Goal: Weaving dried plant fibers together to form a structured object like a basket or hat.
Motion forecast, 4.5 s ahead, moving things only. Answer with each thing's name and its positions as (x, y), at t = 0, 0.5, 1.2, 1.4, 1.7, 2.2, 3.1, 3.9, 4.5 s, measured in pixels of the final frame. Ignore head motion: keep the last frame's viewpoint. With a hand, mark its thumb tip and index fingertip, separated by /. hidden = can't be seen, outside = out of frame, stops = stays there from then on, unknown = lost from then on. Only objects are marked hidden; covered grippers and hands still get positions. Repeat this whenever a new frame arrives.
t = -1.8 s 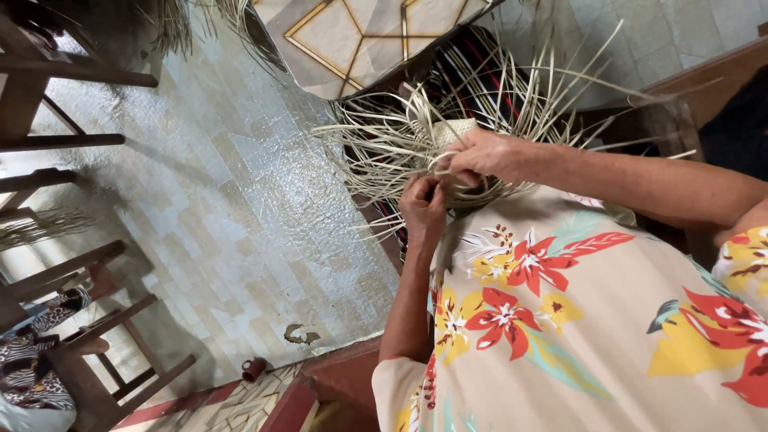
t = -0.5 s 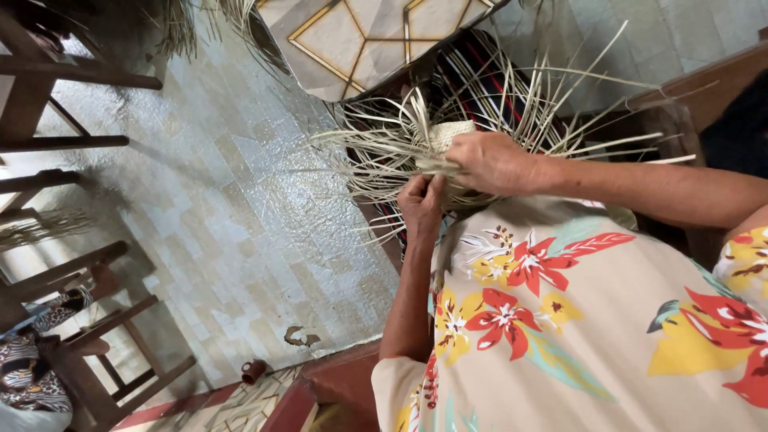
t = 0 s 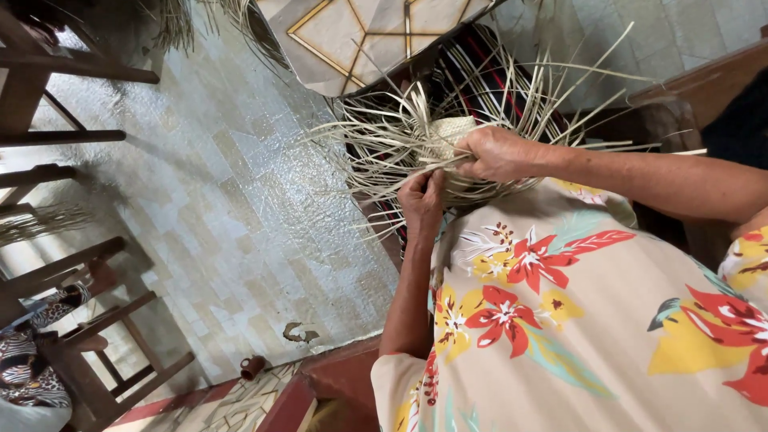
left hand: (435, 170)/(442, 179) (435, 166)/(437, 186) (433, 166)/(437, 168) (432, 164)/(437, 175) (433, 166)/(435, 181) (443, 169)/(441, 176) (375, 126)/(379, 129) (444, 159)/(437, 167) (432, 159)/(433, 182)
right hand: (463, 177)/(464, 171) (437, 169)/(433, 171) (436, 167)/(421, 154) (429, 158)/(414, 148) (460, 176)/(457, 174) outside/(648, 3) (472, 186)/(485, 183) (454, 165)/(453, 160) (434, 192)/(435, 188)

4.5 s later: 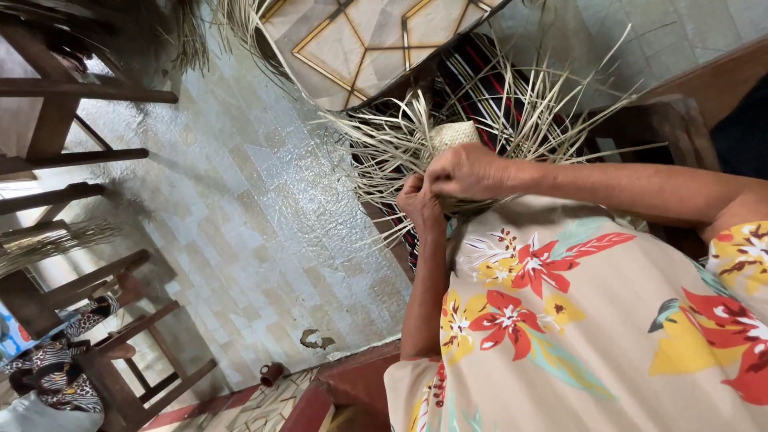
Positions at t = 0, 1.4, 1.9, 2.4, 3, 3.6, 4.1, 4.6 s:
left hand: (432, 164)/(433, 187) (421, 193)/(421, 194) (431, 203)/(432, 204) (424, 196)/(426, 196) (428, 189)/(432, 187) (436, 186)/(440, 189) stops
right hand: (435, 197)/(435, 193) (452, 152)/(453, 117) (448, 154)/(440, 119) (440, 140)/(443, 117) (413, 183)/(420, 181) (446, 211)/(451, 211) (456, 191)/(467, 192) (440, 179)/(434, 178)

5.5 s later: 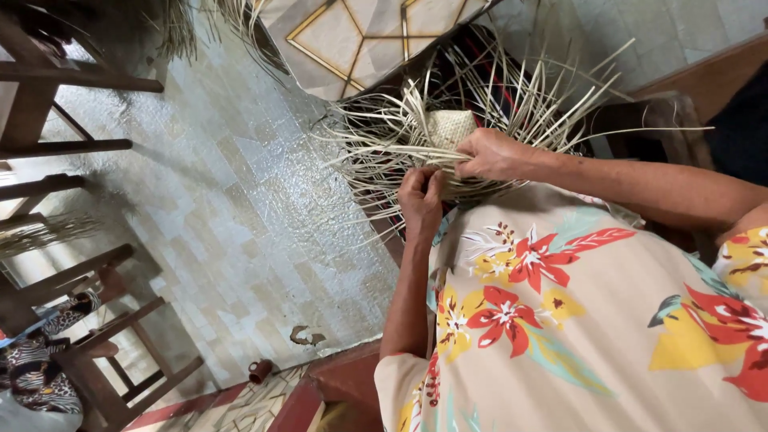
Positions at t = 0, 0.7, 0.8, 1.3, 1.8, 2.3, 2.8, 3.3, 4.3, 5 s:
left hand: (436, 170)/(440, 173) (441, 167)/(445, 174) (439, 165)/(445, 170) (435, 166)/(441, 174) (437, 164)/(440, 171) (441, 166)/(440, 187) (438, 166)/(441, 176) (441, 164)/(444, 173) (453, 156)/(452, 163) (365, 127)/(374, 133)
right hand: (460, 180)/(465, 180) (442, 169)/(447, 164) (442, 174)/(438, 164) (447, 180)/(454, 175) (456, 170)/(464, 176) (445, 161)/(450, 156) (437, 160)/(433, 151) (438, 160)/(431, 153) (567, 82)/(567, 49) (486, 188)/(485, 187)

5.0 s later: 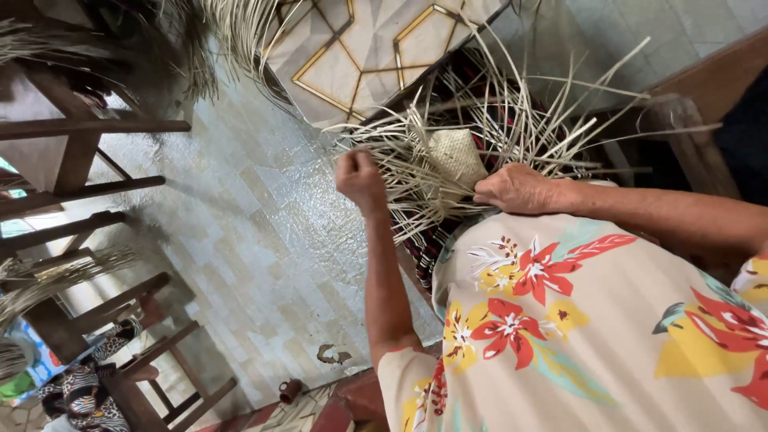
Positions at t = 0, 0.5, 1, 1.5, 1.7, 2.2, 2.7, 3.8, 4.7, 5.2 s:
partly woven straw basket with loose fiber ends: (454, 161) (449, 156) (450, 159) (449, 164) (451, 166) (447, 165) (460, 174) (458, 176) (485, 176) (475, 179)
left hand: (361, 149)/(369, 154) (423, 182)/(423, 186) (418, 183)/(420, 181) (440, 181)/(439, 203) (440, 188)/(439, 205) (445, 190)/(442, 204) (460, 199)/(456, 205) (467, 204)/(465, 208) (476, 216)/(481, 214) (465, 211)/(465, 223)
right hand: (485, 199)/(484, 198) (466, 194)/(473, 197) (470, 193)/(467, 195) (533, 142)/(538, 137) (523, 129)/(522, 124) (449, 187)/(448, 170) (397, 151)/(392, 144) (425, 205)/(431, 182) (370, 86)/(374, 47) (469, 143)/(472, 148)

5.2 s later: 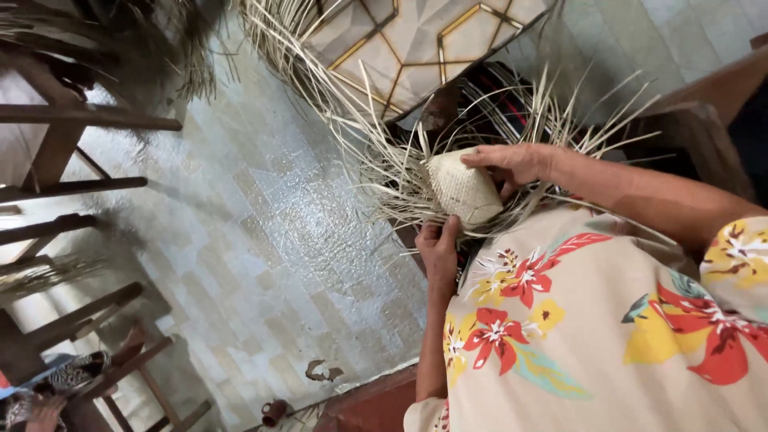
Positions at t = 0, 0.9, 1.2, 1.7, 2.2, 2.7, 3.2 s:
partly woven straw basket with loose fiber ends: (463, 188) (450, 186) (442, 201) (442, 198) (438, 179) (440, 170) (452, 174)
left hand: (455, 218)/(455, 230) (446, 188)/(383, 185) (389, 177)/(334, 147) (300, 152)/(239, 140) (326, 133)/(307, 130) (434, 203)/(421, 208) (447, 194)/(443, 210)
right hand: (457, 155)/(461, 160) (456, 201)/(441, 150) (455, 217)/(432, 163) (460, 216)/(437, 159) (462, 153)/(451, 144) (452, 155)/(447, 138) (468, 155)/(462, 138)

